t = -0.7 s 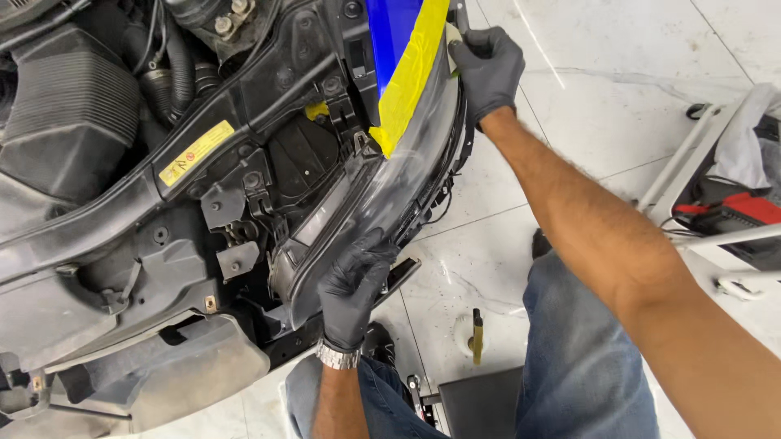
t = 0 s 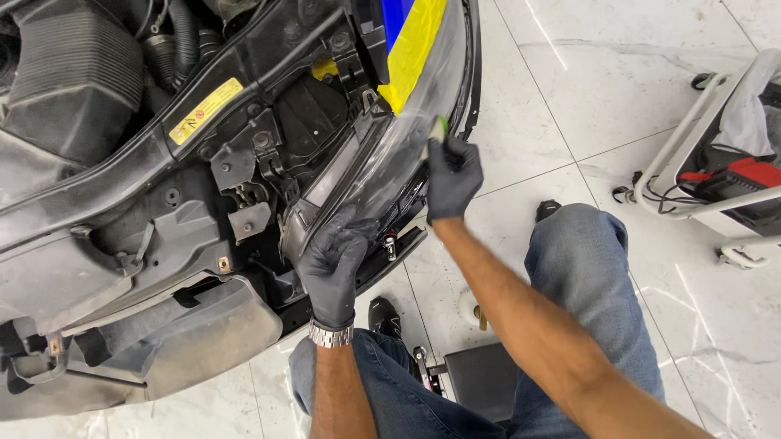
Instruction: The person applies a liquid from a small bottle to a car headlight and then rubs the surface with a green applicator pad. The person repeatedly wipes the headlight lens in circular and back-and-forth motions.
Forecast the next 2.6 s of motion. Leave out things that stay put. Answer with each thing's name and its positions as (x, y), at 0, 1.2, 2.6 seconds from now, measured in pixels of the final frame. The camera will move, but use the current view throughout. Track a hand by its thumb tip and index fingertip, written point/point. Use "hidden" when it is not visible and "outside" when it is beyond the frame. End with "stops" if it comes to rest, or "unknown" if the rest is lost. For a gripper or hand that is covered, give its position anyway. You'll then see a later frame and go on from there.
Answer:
green applicator pad: (438, 132) (431, 149) (408, 181)
left hand: (364, 240)/(350, 212) (336, 248)/(323, 220) (309, 253)/(297, 226)
right hand: (429, 138)/(443, 143) (425, 157)/(439, 159) (398, 187)/(413, 189)

